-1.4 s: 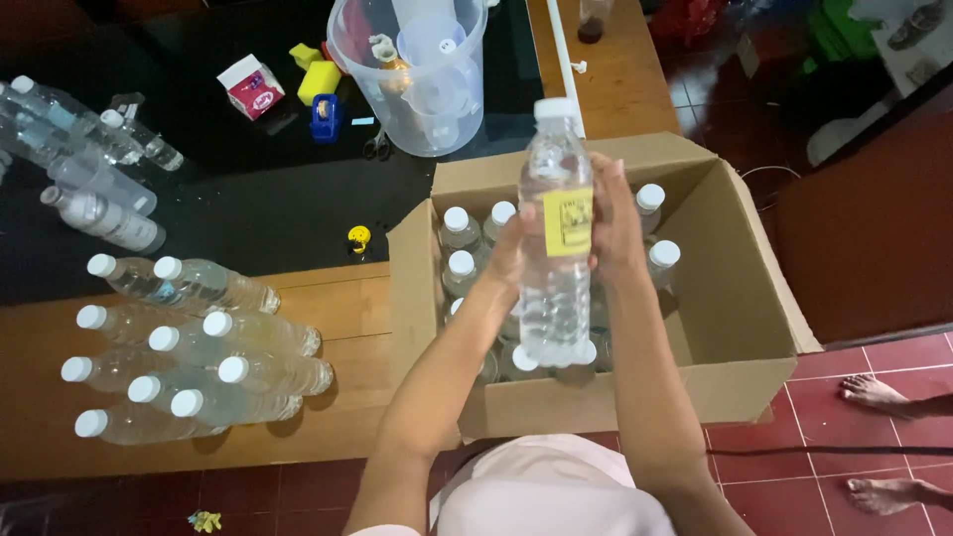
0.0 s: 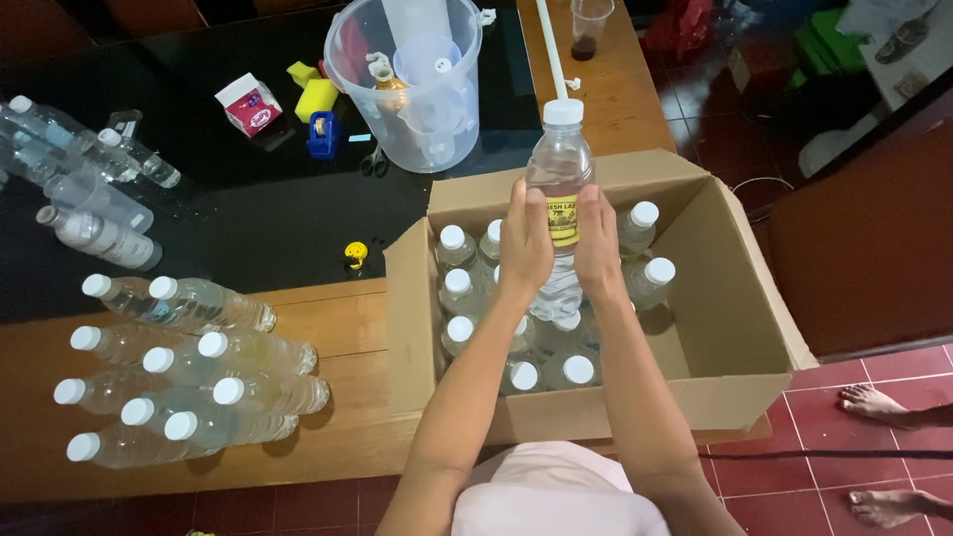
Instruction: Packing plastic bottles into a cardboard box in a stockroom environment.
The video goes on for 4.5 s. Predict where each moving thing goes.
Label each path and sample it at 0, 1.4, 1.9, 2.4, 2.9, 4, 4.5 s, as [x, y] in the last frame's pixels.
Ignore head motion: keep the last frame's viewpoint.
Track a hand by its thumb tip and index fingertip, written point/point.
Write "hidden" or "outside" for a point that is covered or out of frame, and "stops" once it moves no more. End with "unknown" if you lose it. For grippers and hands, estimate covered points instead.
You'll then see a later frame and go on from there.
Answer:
clear plastic bottle with yellow label and white cap: [558, 217] [568, 216] [562, 215] [567, 214] [564, 211] [618, 215] [780, 266]
left hand: [532, 194]/[550, 169] [539, 186]/[541, 150] [530, 188]/[536, 150] [567, 195]/[541, 148] [531, 187]/[538, 153] [641, 248]/[598, 172] [779, 321]/[773, 218]
right hand: [557, 196]/[562, 168] [588, 183]/[580, 170] [581, 178]/[571, 161] [562, 176]/[574, 159] [602, 178]/[586, 173] [674, 203]/[651, 164] [803, 203]/[859, 203]

